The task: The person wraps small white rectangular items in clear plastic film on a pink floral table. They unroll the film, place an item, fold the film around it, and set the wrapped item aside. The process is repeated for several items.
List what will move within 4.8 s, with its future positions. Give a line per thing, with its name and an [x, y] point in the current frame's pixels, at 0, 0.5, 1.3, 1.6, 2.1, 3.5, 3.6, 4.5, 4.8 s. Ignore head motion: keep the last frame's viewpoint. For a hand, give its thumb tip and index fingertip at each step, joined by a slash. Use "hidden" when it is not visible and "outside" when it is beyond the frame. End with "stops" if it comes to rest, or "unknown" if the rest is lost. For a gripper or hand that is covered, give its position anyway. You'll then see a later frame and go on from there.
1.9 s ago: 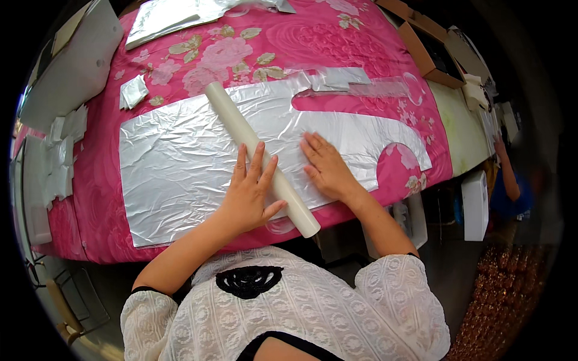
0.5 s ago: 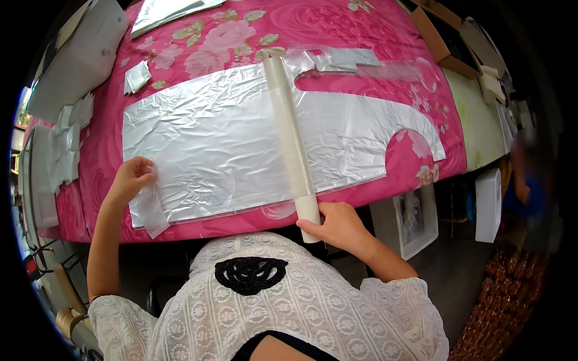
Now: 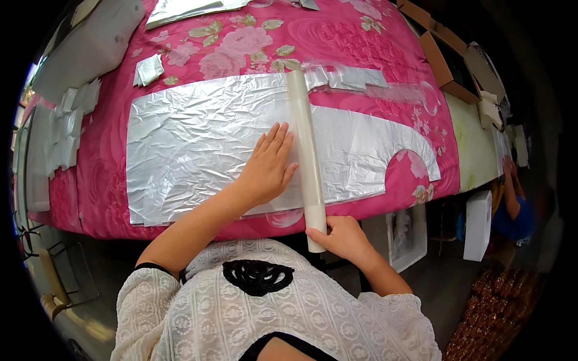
white plastic rolling tube: [308, 158] [303, 152] [306, 156] [306, 156] [306, 156] [185, 179] [180, 178] [135, 187] [150, 166]
thin translucent plastic apron: [226, 152] [221, 144] [230, 146] [214, 143] [205, 138] [180, 164] [174, 163] [125, 176] [140, 154]
left hand: [289, 167]/[289, 133] [296, 178]/[290, 142] [297, 178]/[293, 142] [296, 176]/[292, 140] [297, 174]/[292, 137] [163, 248]/[153, 228] [166, 249]/[155, 228] [149, 261]/[148, 228] [175, 238]/[175, 213]
right hand: [308, 231]/[320, 232] [304, 94]/[306, 119] [430, 64]/[418, 51] [272, 53]/[276, 29] [188, 191]/[173, 152] [179, 172]/[163, 156] [173, 174]/[158, 158] [120, 150]/[136, 131] [129, 98]/[135, 100]

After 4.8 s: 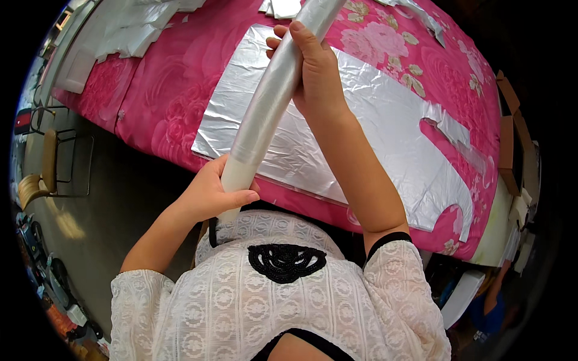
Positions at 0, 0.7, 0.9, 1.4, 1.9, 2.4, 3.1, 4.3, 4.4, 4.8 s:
white plastic rolling tube: [270, 104] [303, 141] [290, 162] [286, 172] [288, 172] [270, 208] [361, 129] [351, 117] [363, 92] [378, 87]
thin translucent plastic apron: [278, 86] [326, 123] [322, 142] [315, 155] [317, 156] [379, 128] [349, 129] [347, 148] [348, 144] [350, 154]
left hand: [256, 193]/[255, 163] [277, 174]/[281, 176] [257, 189]/[264, 192] [258, 207]/[264, 192] [261, 213]/[264, 191] [214, 229]/[228, 212] [308, 210]/[332, 169] [321, 214]/[343, 197] [318, 213]/[342, 198] [297, 215]/[316, 203]
right hand: [297, 23]/[283, 27] [338, 88]/[334, 86] [387, 85]/[380, 81] [369, 100]/[363, 104] [362, 113]/[359, 117] [438, 107]/[435, 109] [387, 81]/[386, 80] [361, 130]/[357, 106] [370, 103]/[368, 80] [347, 182]/[339, 164]

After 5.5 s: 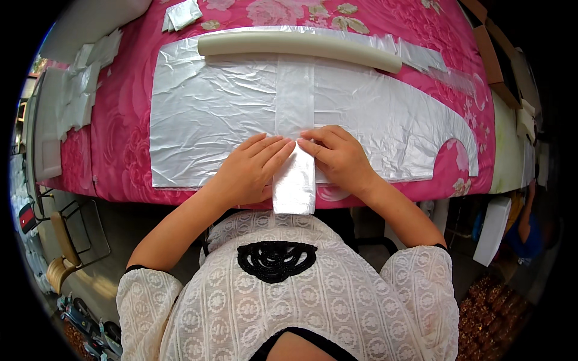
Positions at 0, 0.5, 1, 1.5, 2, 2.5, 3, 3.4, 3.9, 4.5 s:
white plastic rolling tube: [301, 44] [301, 44] [301, 44] [301, 44] [301, 44] [301, 44] [301, 44] [301, 44] [301, 44] [283, 41]
thin translucent plastic apron: [294, 144] [294, 107] [298, 103] [297, 119] [290, 111] [293, 111] [286, 108] [228, 178] [185, 27] [183, 15]
left hand: [275, 178]/[292, 145] [305, 160]/[296, 113] [298, 148]/[294, 105] [283, 151]/[299, 127] [279, 121]/[261, 92] [306, 134]/[293, 86] [291, 137]/[262, 92] [220, 198]/[228, 197] [165, 144]/[160, 124] unknown
right hand: [316, 153]/[303, 141] [309, 113]/[313, 122] [313, 123]/[312, 96] [322, 127]/[305, 121] [304, 111]/[312, 123] [301, 107]/[310, 121] [301, 111]/[304, 84] [213, 190]/[202, 159] [192, 23]/[196, 26] [253, 36]/[261, 18]

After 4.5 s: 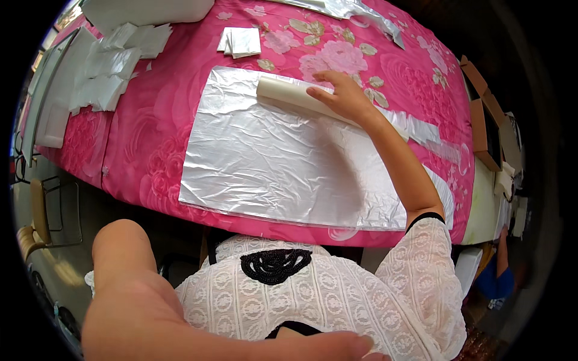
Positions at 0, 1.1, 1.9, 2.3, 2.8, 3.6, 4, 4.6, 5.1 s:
white plastic rolling tube: [331, 105] [372, 201] [384, 202] [369, 198] [376, 199] stops
thin translucent plastic apron: [294, 158] [340, 165] [335, 173] [359, 179] [359, 179] [294, 149] [309, 141] [304, 153] [304, 153]
left hand: [357, 358]/[401, 356] [367, 231]/[378, 203] [260, 149]/[259, 151] [319, 158]/[340, 141] [352, 194]/[360, 165] stops
right hand: [310, 92]/[316, 76] [444, 203]/[445, 200] [366, 245]/[379, 236] [350, 253]/[357, 256] [374, 191]/[370, 203] [478, 149]/[471, 138] [265, 116]/[281, 84] [397, 140]/[411, 118] [400, 121]/[420, 108]

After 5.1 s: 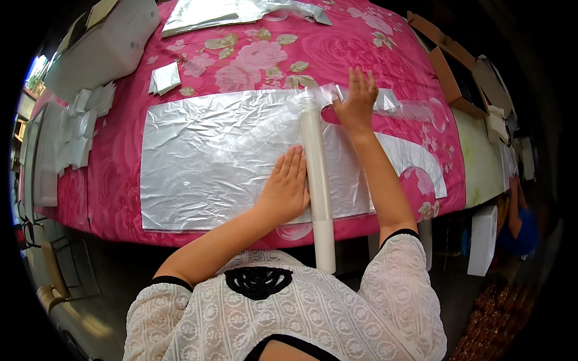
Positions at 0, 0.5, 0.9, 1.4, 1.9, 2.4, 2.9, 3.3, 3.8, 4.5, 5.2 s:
white plastic rolling tube: [317, 180] [317, 180] [312, 182] [190, 205] [155, 198] [168, 177] [196, 177] [235, 164] [245, 181] [218, 226] [232, 224]
thin translucent plastic apron: [235, 161] [235, 161] [235, 161] [196, 169] [160, 170] [183, 139] [213, 141] [254, 128] [258, 156] [236, 193] [302, 146]
left hand: [304, 186]/[302, 154] [303, 186]/[300, 154] [296, 185]/[290, 146] [147, 218]/[143, 199] [182, 248]/[172, 236] [195, 246]/[188, 219] [198, 228]/[200, 199] [213, 187]/[244, 185] [226, 207]/[249, 220] [215, 253]/[209, 247] [201, 275]/[202, 259]
right hand: [334, 92]/[351, 69] [405, 115]/[419, 97] [323, 209]/[313, 174] [183, 221]/[172, 195] [141, 203]/[131, 173] [150, 152]/[163, 137] [182, 160]/[190, 153] [222, 145]/[236, 127] [269, 131]/[265, 125] [273, 121]/[273, 135] [346, 103]/[346, 107]

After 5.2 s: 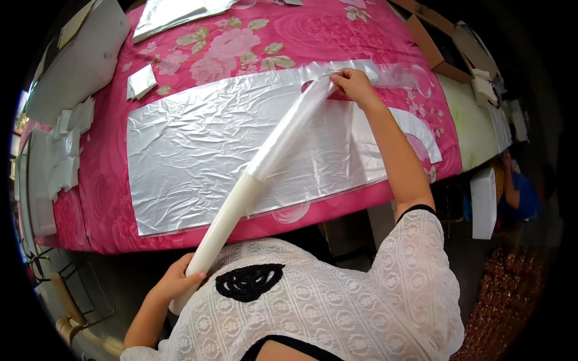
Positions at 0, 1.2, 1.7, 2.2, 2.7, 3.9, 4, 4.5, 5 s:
white plastic rolling tube: [228, 217] [268, 143] [277, 143] [331, 117] [351, 106] [269, 103] [268, 98] [270, 97] [281, 112]
thin translucent plastic apron: [289, 128] [270, 130] [269, 129] [267, 136] [272, 139] [265, 157] [263, 152] [267, 154] [274, 153]
left hand: [205, 273]/[203, 257] [261, 228]/[278, 187] [266, 225]/[283, 190] [271, 223]/[281, 175] [279, 237]/[291, 195] [275, 234]/[283, 196] [274, 234]/[281, 195] [260, 231]/[268, 211] [269, 230]/[275, 220]
right hand: [328, 79]/[328, 83] [290, 75]/[290, 75] [302, 159]/[295, 135] [355, 142]/[355, 118] [364, 126]/[365, 105] [283, 108]/[272, 96] [282, 103]/[271, 90] [285, 104]/[275, 90] [309, 116]/[292, 100]

